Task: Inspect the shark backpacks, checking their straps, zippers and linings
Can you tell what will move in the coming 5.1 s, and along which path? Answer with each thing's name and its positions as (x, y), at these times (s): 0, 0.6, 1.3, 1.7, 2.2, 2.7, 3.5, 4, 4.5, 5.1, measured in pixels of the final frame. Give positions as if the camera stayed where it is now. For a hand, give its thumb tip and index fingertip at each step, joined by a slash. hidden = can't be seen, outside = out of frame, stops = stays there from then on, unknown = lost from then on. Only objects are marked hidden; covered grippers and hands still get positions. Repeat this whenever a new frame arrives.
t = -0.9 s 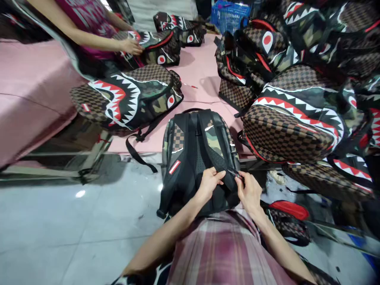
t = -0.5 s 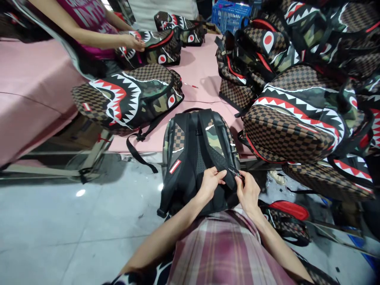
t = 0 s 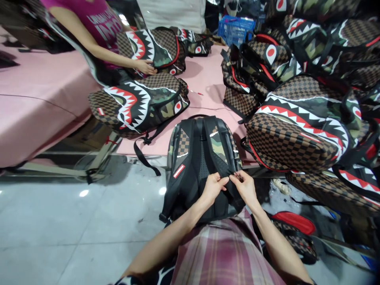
checkered camo shark backpack: (203, 168) (202, 157) (204, 146) (205, 157) (205, 165) (206, 167) (203, 159) (191, 160) (198, 157) (202, 159)
small metal thread snips: (235, 175) (234, 131) hidden hidden (248, 150) hidden hidden (228, 142) (228, 108) (223, 115)
left hand: (231, 180)/(230, 180) (192, 102)/(194, 101) (221, 102)/(211, 105) (221, 107)/(214, 107) (201, 102)/(201, 100) (174, 140)/(170, 130) (157, 118)/(164, 121) (157, 118)/(163, 118) (160, 121)/(163, 121) unknown
right hand: (233, 177)/(235, 178) (228, 131)/(226, 130) (238, 135)/(232, 143) (242, 147)/(240, 153) (242, 148)/(239, 153) (241, 149)/(240, 153) (242, 154)/(244, 158) (226, 145)/(228, 137) (223, 110)/(225, 109) (221, 113)/(219, 108)

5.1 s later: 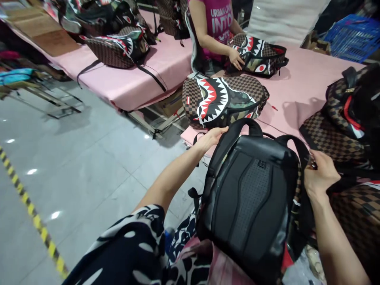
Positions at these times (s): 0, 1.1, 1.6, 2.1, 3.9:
checkered camo shark backpack: (252, 194) (254, 211) (253, 218) (253, 210) (255, 208)
small metal thread snips: (312, 162) (273, 207) (282, 213) (282, 208) hidden
right hand: (311, 159)/(310, 149) (269, 195)/(270, 202) (281, 206)/(270, 199) (279, 203)/(269, 196) (274, 173)/(273, 172)

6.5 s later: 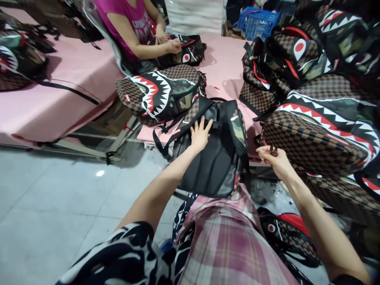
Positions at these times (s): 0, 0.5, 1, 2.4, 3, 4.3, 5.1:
checkered camo shark backpack: (213, 148) (212, 154) (223, 138) (221, 138) (229, 139) (220, 137) (218, 140)
small metal thread snips: (272, 150) (237, 186) hidden (273, 169) (265, 160) hidden (255, 179)
left hand: (210, 133)/(213, 123) (179, 171)/(182, 165) (211, 170)/(210, 157) (262, 155)/(260, 153) (257, 149)/(257, 152) (196, 174)/(199, 161) (201, 178)/(201, 169)
right hand: (258, 154)/(256, 154) (234, 186)/(236, 184) unknown

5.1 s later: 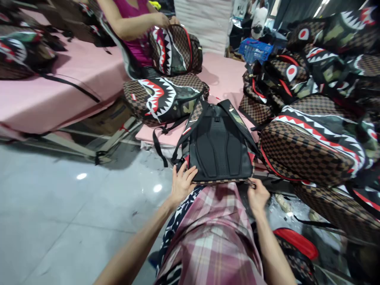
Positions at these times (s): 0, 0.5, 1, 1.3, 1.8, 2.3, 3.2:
checkered camo shark backpack: (218, 144) (220, 149) (213, 153) (212, 152) (210, 152) (212, 152) (215, 159)
small metal thread snips: (252, 184) (254, 179) (251, 180) (250, 182) (248, 166) (253, 171) (236, 171)
right hand: (249, 187)/(246, 183) (249, 176)/(251, 173) (247, 179)/(250, 175) (246, 180)/(249, 176) (246, 164)/(247, 168) (250, 162)/(252, 169) (232, 170)/(233, 166)

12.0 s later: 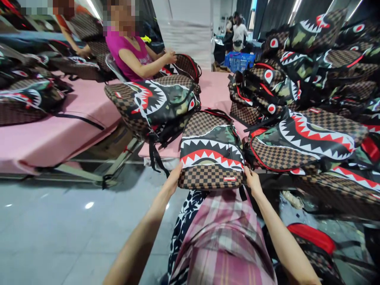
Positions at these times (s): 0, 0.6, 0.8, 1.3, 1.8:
checkered camo shark backpack: (211, 150) (213, 175) (213, 173) (213, 166) (210, 173)
small metal thread snips: hidden (243, 199) (228, 186) (240, 179) (232, 194)
left hand: (185, 163)/(188, 164) (192, 198)/(188, 190) (191, 198)/(185, 188) (230, 190)/(235, 187) (223, 170)/(221, 166)
right hand: (244, 169)/(242, 171) (242, 199)/(241, 186) (235, 185)/(227, 178) (239, 177)/(235, 178) (235, 195)/(228, 195)

